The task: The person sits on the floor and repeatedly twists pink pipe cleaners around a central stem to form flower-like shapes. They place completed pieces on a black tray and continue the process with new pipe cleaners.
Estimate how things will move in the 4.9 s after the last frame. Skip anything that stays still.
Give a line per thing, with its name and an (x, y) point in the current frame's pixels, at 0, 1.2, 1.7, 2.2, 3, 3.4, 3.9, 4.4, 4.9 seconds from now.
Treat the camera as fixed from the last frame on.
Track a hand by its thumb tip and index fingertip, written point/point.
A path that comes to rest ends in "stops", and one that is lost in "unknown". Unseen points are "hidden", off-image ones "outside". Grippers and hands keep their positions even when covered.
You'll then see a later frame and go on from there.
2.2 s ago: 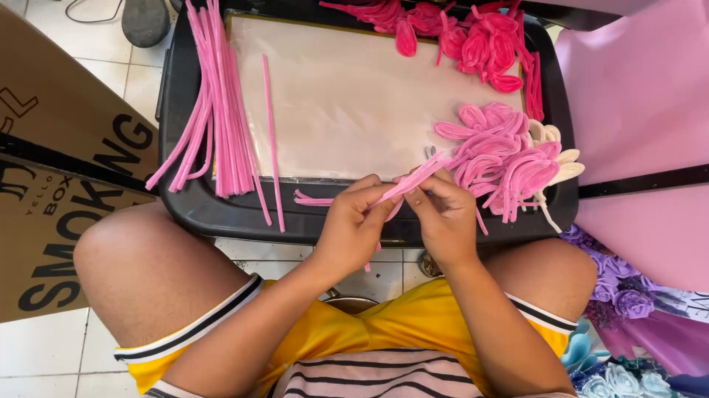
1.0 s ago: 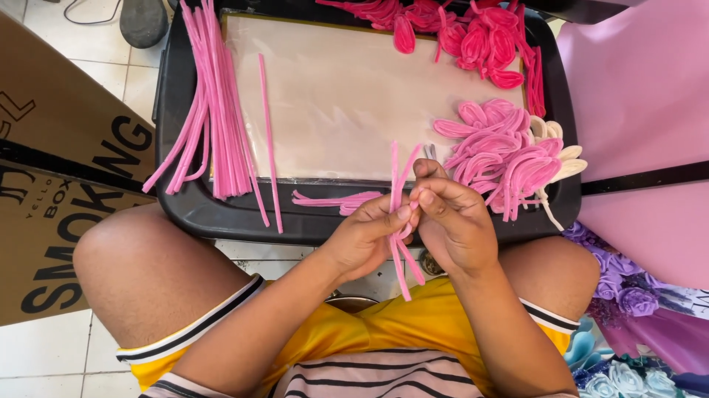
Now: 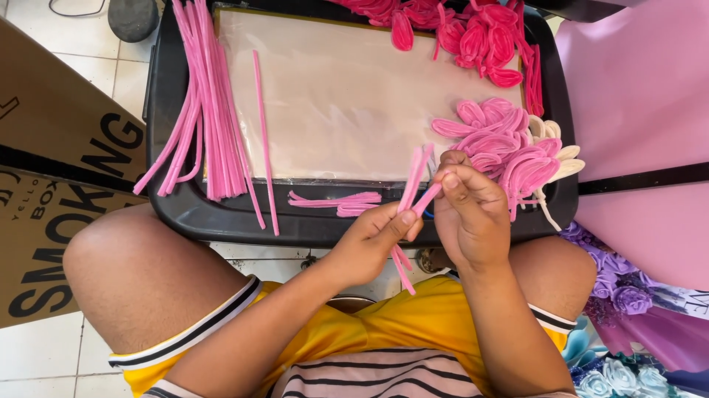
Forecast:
pink pipe cleaner petal bundle: (403, 216) (378, 197) (304, 146) (315, 153) (373, 198) (374, 200) (373, 194) (373, 189) (335, 208)
short folded pink pipe cleaner: (428, 198) (393, 192) (367, 186) (374, 177) (409, 203) (389, 207) hidden hidden hidden
left hand: (413, 208)/(414, 239) (392, 187)/(396, 223) (308, 134)/(339, 143) (335, 147)/(343, 168) (394, 187)/(397, 183) (393, 186)/(395, 189) (386, 174)/(389, 180) (386, 169)/(390, 173) (301, 131)/(309, 162)
right hand: (449, 177)/(437, 184) (411, 190)/(394, 192) (388, 196)/(382, 189) (383, 188)/(379, 170) (415, 193)/(417, 194) (392, 205)/(383, 204) (394, 203)/(392, 211) (381, 210)/(381, 225) (360, 237)/(350, 255)

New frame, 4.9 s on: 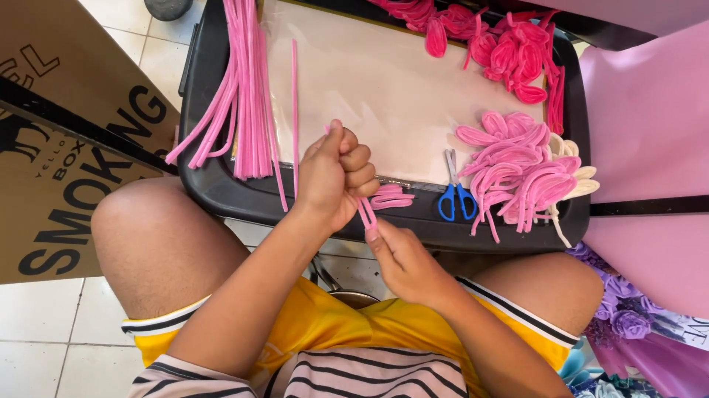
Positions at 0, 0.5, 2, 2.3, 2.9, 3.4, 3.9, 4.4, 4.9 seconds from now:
pink pipe cleaner petal bundle: (360, 199) (417, 186) (410, 182) (409, 180) (417, 188) (420, 202) (413, 197) (415, 198) (420, 201)
left hand: (336, 121)/(342, 151) (423, 206)/(424, 185) (420, 188)/(426, 187) (413, 184)/(418, 185) (426, 195)/(432, 196) (424, 213)/(428, 210) (420, 196)/(423, 187) (415, 194)/(418, 191) (415, 195)/(420, 192)
right hand: (380, 231)/(368, 248) (427, 208)/(411, 234) (423, 201)/(421, 213) (416, 204)/(433, 182) (426, 207)/(433, 228) (421, 201)/(421, 196) (415, 198)/(409, 211) (425, 202)/(411, 210) (435, 188)/(429, 185)

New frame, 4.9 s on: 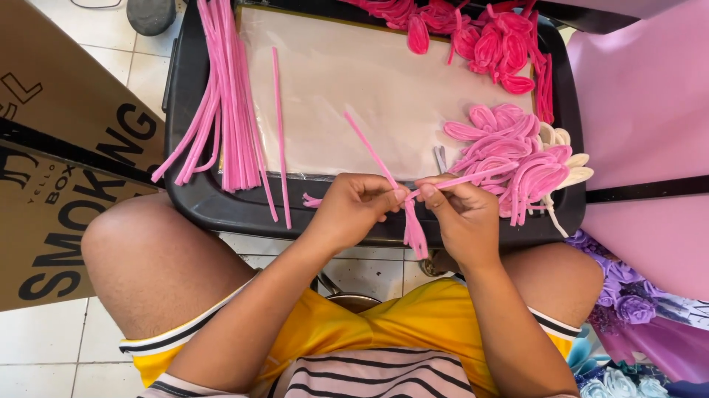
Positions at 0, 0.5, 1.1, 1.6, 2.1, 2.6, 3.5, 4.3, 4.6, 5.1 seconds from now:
pink pipe cleaner petal bundle: (408, 201) (400, 200) (399, 203) (407, 201) (400, 190) (389, 176) (389, 182) (420, 197) (412, 205) (412, 207)
left hand: (402, 196)/(407, 192) (397, 205)/(404, 189) (397, 205)/(406, 190) (403, 212)/(409, 197) (399, 200)/(398, 190) (396, 187)/(389, 179) (391, 189)/(381, 182) (413, 212)/(415, 197) (407, 219)/(408, 210) (395, 215)/(400, 210)
right hand: (422, 188)/(416, 185) (401, 204)/(404, 192) (391, 212)/(395, 209) (397, 215)/(402, 210) (401, 225)/(405, 210) (408, 208)/(397, 220) (408, 202)/(403, 200) (424, 182)/(420, 196) (407, 206)/(408, 198) (412, 215)/(411, 207)

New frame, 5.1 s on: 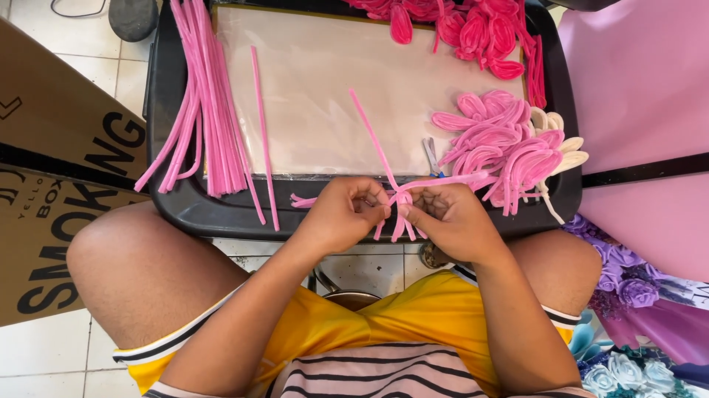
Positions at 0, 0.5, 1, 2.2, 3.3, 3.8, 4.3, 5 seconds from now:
pink pipe cleaner petal bundle: (401, 203) (398, 203) (394, 204) (394, 208) (402, 199) (396, 205) (398, 206) (400, 247)
left hand: (384, 212)/(389, 206) (390, 215)/(396, 215) (388, 217)/(393, 218) (398, 230)/(404, 229) (403, 223)/(422, 225) (405, 213)/(418, 231) (402, 205)/(404, 233) (393, 256)/(384, 281)
right hand: (401, 211)/(400, 203) (397, 205)/(395, 207) (393, 207)/(394, 210) (381, 204)/(379, 207) (402, 186)/(401, 192) (394, 191)/(403, 208) (614, 135)/(496, 134) (406, 256)/(397, 247)

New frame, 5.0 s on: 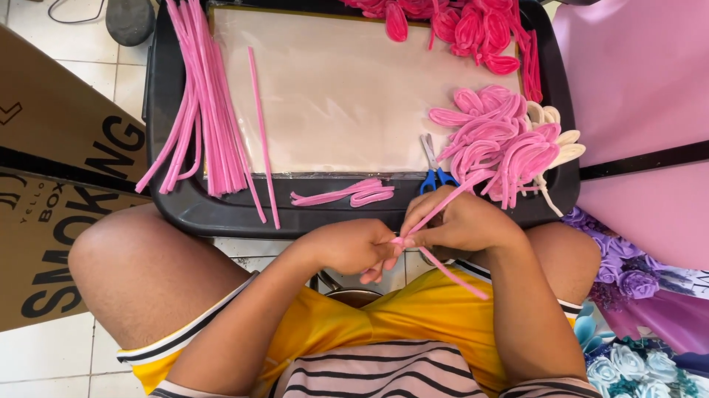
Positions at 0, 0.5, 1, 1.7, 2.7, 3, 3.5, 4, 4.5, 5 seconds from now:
pink pipe cleaner petal bundle: (401, 241) (402, 180) (403, 160) (384, 170) (388, 181) (390, 189) (388, 192) (390, 196) (386, 201) (396, 196)
left hand: (394, 250)/(385, 275) (365, 163)/(383, 189) (391, 166)/(394, 164) (384, 167)/(391, 167) (397, 195)/(398, 196) (392, 204)/(396, 207) (392, 207)/(395, 219) (393, 193)/(401, 214) (399, 214)/(405, 228) (398, 196)/(410, 214)
right hand: (407, 249)/(398, 241) (421, 191)/(420, 184) (405, 166)/(405, 166) (390, 186)/(390, 184) (398, 175)/(396, 180) (389, 183)/(388, 189) (383, 190)/(381, 191) (392, 183)/(393, 192) (382, 196)/(381, 199) (391, 180)/(387, 184)

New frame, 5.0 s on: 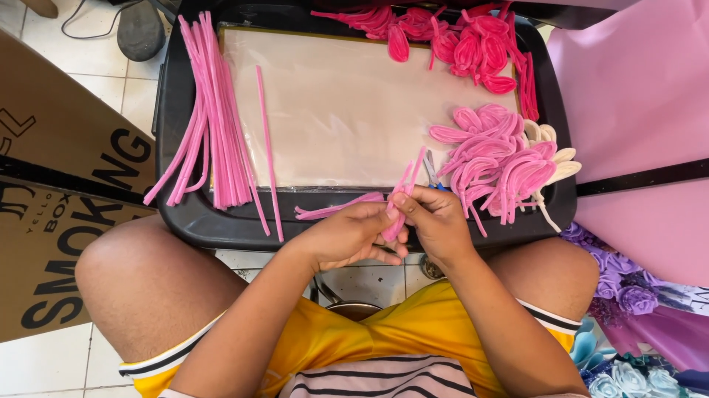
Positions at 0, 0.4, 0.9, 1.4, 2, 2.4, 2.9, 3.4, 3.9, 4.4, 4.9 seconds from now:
pink pipe cleaner petal bundle: (397, 210) (385, 206) (390, 210) (383, 202) (382, 203) (383, 213) (382, 216) (388, 226) (387, 217) stops
left hand: (399, 210)/(411, 228) (385, 184)/(403, 213) (387, 194)/(400, 225) (378, 196)/(389, 214) (378, 200)/(379, 224) (379, 209)/(378, 232) (378, 215)/(379, 237) (368, 238)/(372, 246) (374, 225)/(381, 237) (378, 223)/(384, 235) (380, 215)/(385, 231)
right hand: (392, 195)/(388, 199) (384, 196)/(378, 208) (388, 192)/(382, 205) (384, 194)/(377, 194) (386, 202)/(388, 199) (384, 209)/(388, 207) (387, 214)/(381, 210) (387, 228)/(386, 228) (390, 220)/(387, 217) (393, 215)/(390, 215) (396, 230)/(391, 213)

